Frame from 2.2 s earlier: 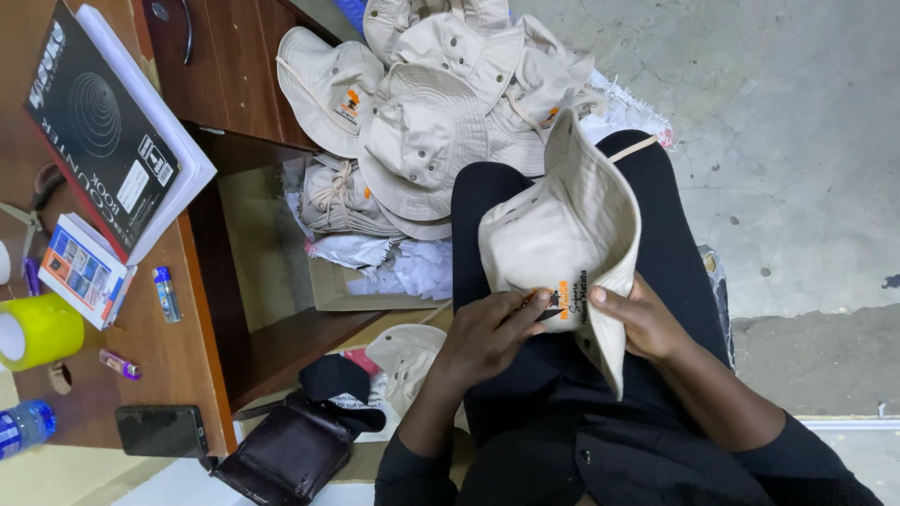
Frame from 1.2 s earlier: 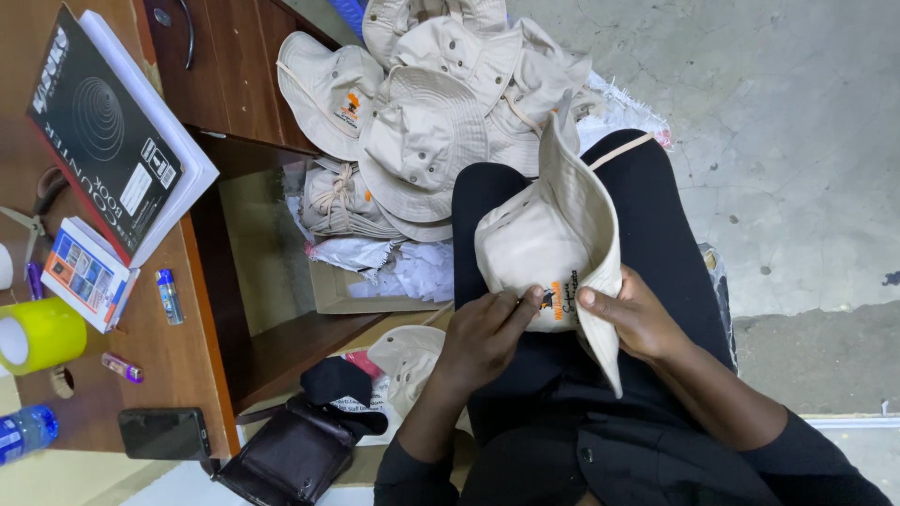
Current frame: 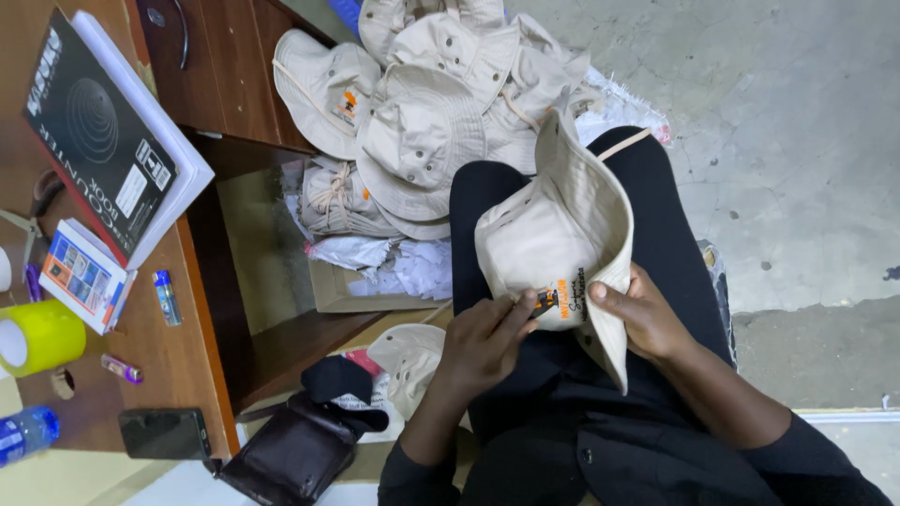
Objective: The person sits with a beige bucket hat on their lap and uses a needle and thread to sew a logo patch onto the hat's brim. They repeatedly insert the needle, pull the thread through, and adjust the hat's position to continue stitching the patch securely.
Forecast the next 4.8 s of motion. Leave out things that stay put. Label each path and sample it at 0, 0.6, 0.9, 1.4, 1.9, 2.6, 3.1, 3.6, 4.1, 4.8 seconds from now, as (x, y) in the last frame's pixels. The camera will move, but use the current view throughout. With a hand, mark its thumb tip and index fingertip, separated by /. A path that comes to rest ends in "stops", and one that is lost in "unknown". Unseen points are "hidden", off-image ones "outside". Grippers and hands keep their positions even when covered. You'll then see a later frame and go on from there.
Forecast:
beige bucket hat: (560, 245) (561, 242) (563, 242) (564, 240) (566, 241) (573, 235) stops
small black thread snips: (533, 311) (534, 305) (535, 305) (534, 306) (538, 306) (549, 306) (552, 303) (548, 304) stops
left hand: (534, 320)/(541, 290) (531, 316)/(542, 287) (537, 315)/(543, 285) (535, 316)/(540, 286) (537, 317)/(546, 284) (553, 314)/(551, 282) (556, 314)/(551, 284) (553, 313)/(552, 281) (554, 314)/(549, 282) (549, 304)/(550, 279)
right hand: (585, 291)/(580, 277) (590, 281)/(587, 275) (593, 279)/(592, 277) (589, 277)/(588, 278) (591, 276)/(590, 279) (596, 275)/(604, 290) (596, 263)/(607, 281) (594, 266)/(606, 286) (596, 273)/(598, 283) (600, 271)/(589, 279)

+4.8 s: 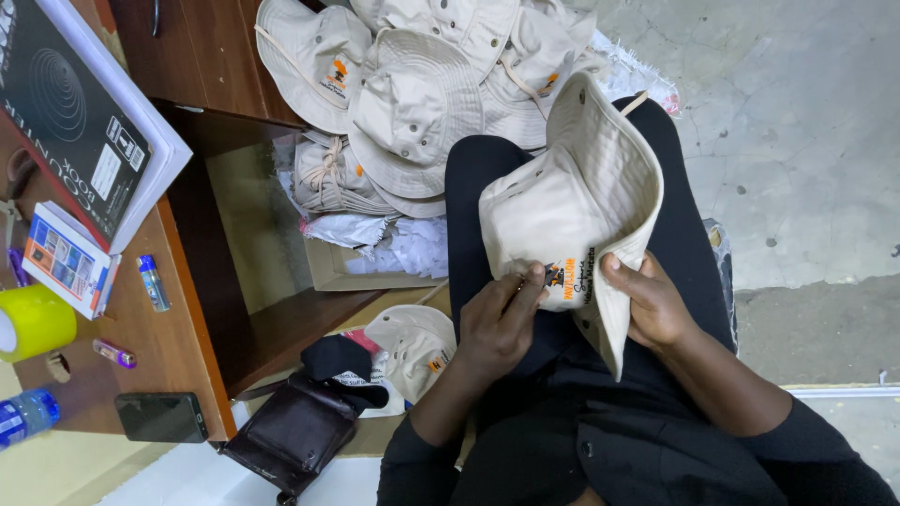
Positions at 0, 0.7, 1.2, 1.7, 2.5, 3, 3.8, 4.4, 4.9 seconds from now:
beige bucket hat: (574, 216) (579, 213) (580, 217) (580, 258) (621, 339) (611, 319) (603, 286) (604, 274) (603, 294)
small black thread snips: (540, 287) (542, 287) (538, 291) (542, 327) (570, 379) (557, 377) (571, 391) stops
left hand: (546, 290)/(547, 265) (547, 292)/(544, 264) (543, 299)/(540, 264) (545, 319)/(550, 306) (571, 379)/(578, 367) (558, 381)/(556, 354) (577, 393)/(572, 373) stops
right hand: (600, 256)/(589, 265) (599, 246)/(599, 259) (602, 251)/(604, 259) (609, 294)/(604, 293) (649, 379)/(650, 384) (640, 361)/(641, 364) (614, 360)/(594, 338) (620, 347)/(605, 332) (612, 362)/(591, 346)

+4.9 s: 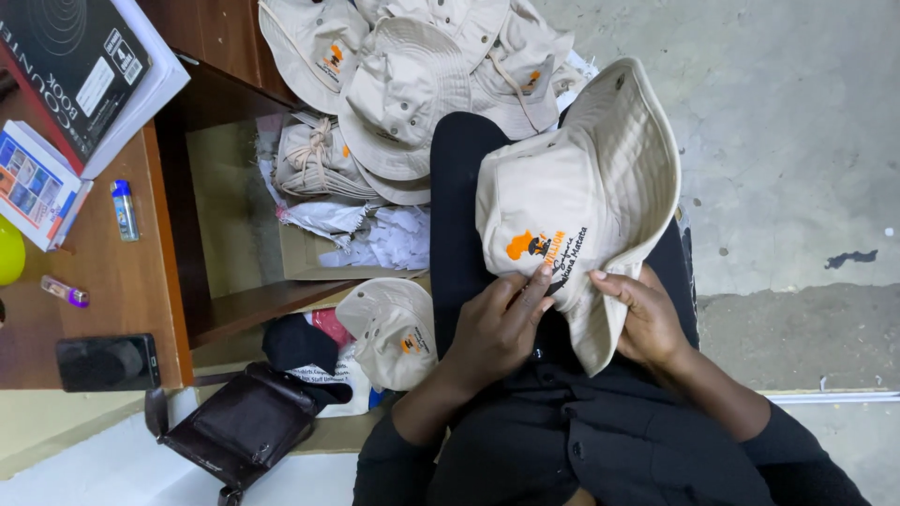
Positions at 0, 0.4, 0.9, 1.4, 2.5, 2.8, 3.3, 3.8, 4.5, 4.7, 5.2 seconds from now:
small black thread snips: (550, 290) (550, 289) (550, 287) (551, 287) (546, 291) (550, 289) (538, 290) (528, 287) (528, 300) (531, 292) (532, 286)
left hand: (549, 296)/(551, 263) (548, 299)/(554, 266) (547, 298)/(547, 264) (550, 296)/(548, 262) (548, 300)/(544, 267) (552, 299)/(546, 266) (538, 301)/(533, 268) (520, 303)/(526, 267) (525, 313)/(520, 282) (532, 301)/(525, 277) (534, 298)/(529, 277)
right hand: (586, 269)/(568, 259) (590, 272)/(574, 264) (594, 276)/(583, 266) (588, 267)/(575, 257) (589, 269)/(580, 259) (607, 288)/(598, 281) (600, 286)/(598, 261) (605, 283)/(599, 252) (595, 285)/(587, 248) (595, 288)/(585, 250) (578, 299)/(573, 293)

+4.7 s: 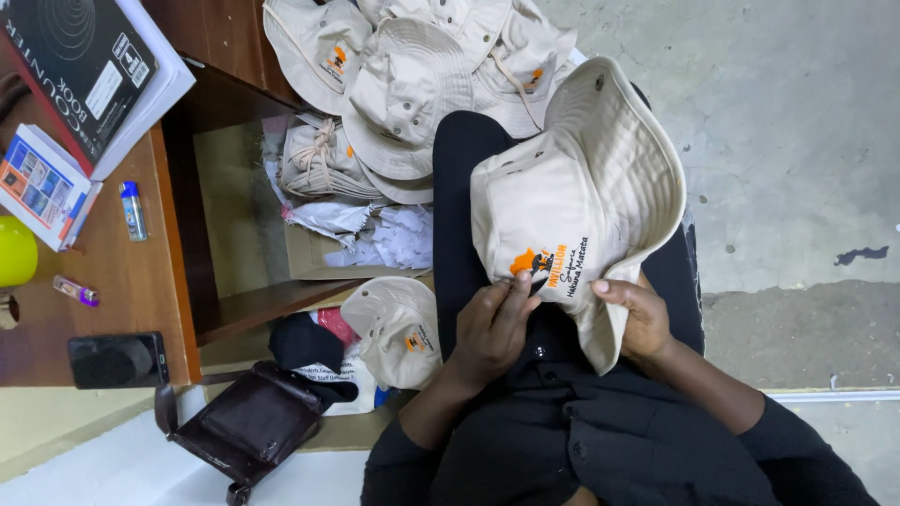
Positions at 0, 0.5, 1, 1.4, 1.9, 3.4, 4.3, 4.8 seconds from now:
beige bucket hat: (579, 207) (572, 210) (557, 213) (547, 222) (559, 216) (544, 230) stops
small black thread snips: (536, 287) (537, 281) (528, 280) (521, 279) (512, 278) (542, 301) stops
left hand: (536, 296)/(530, 272) (538, 293)/(534, 272) (517, 325)/(520, 299) (449, 245)/(429, 214) (520, 287)/(505, 234) (545, 307)/(551, 274) stops
right hand: (600, 283)/(590, 246) (583, 294)/(578, 288) (581, 287)/(568, 247) (587, 292)/(574, 268) (583, 280)/(572, 258) (570, 279)/(573, 283) stops

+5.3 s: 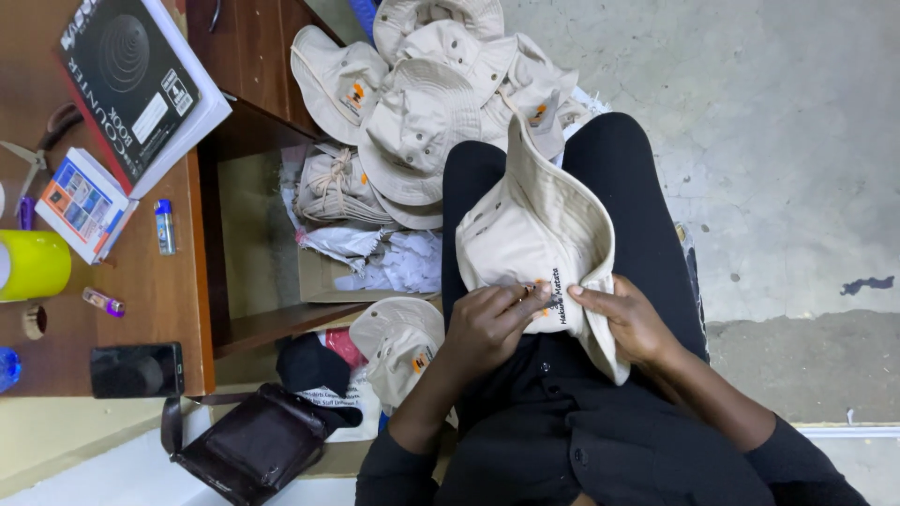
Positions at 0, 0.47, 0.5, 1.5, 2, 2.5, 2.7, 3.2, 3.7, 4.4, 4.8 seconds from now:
left hand: (540, 309)/(552, 290) (542, 306)/(557, 286) (544, 306)/(558, 285) (529, 299)/(537, 279) (527, 296)/(539, 279) (530, 299)/(542, 278) (531, 301)/(544, 282) (531, 306)/(540, 280) (528, 305)/(542, 283) (533, 297)/(546, 282) (527, 327)/(500, 329)
right hand: (566, 291)/(562, 295) (562, 294)/(558, 301) (561, 295)/(557, 301) (559, 302)/(551, 290) (554, 305)/(548, 293) (552, 309)/(548, 297) (554, 313)/(548, 297) (551, 311)/(543, 285) (552, 309)/(544, 289) (558, 311)/(550, 293) (573, 289)/(570, 274)

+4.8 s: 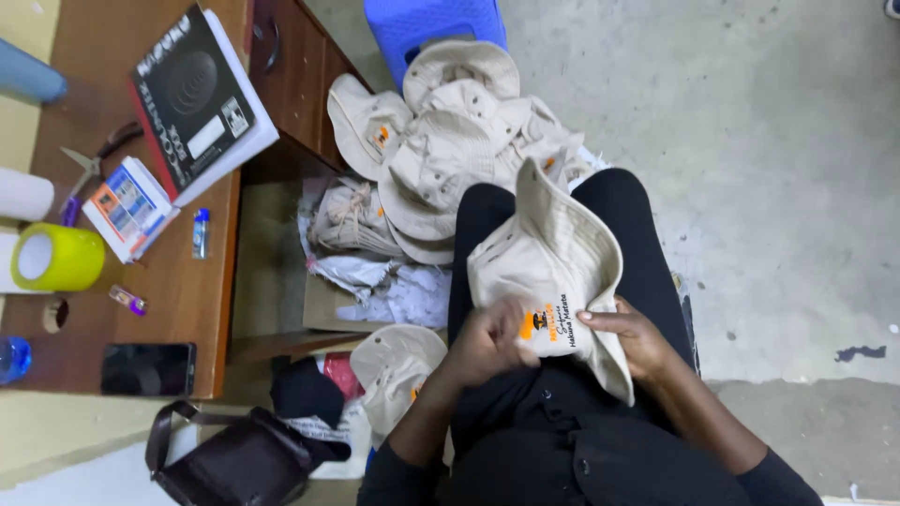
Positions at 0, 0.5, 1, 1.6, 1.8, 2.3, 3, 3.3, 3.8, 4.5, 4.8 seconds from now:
beige bucket hat: (548, 275) (575, 253) (577, 223) (575, 249) (566, 254) (561, 256) (569, 245) stops
left hand: (536, 347)/(511, 348) (438, 271)/(429, 236) (527, 273)/(541, 262) (538, 292)/(534, 290) (531, 291)/(526, 293) (530, 285)/(527, 286) (541, 298)/(565, 271) (533, 322)/(553, 320) (521, 267)/(526, 267) (531, 257)/(527, 271) (539, 255)/(536, 269)
right hand: (578, 323)/(576, 310) (587, 290)/(581, 259) (553, 312)/(536, 296) (572, 295)/(579, 262) (557, 288)/(579, 243) (547, 293)/(546, 274) (559, 255)/(554, 244) (565, 237)/(562, 238) (543, 261)/(550, 248) (542, 303)/(549, 300) (563, 286)/(545, 322)

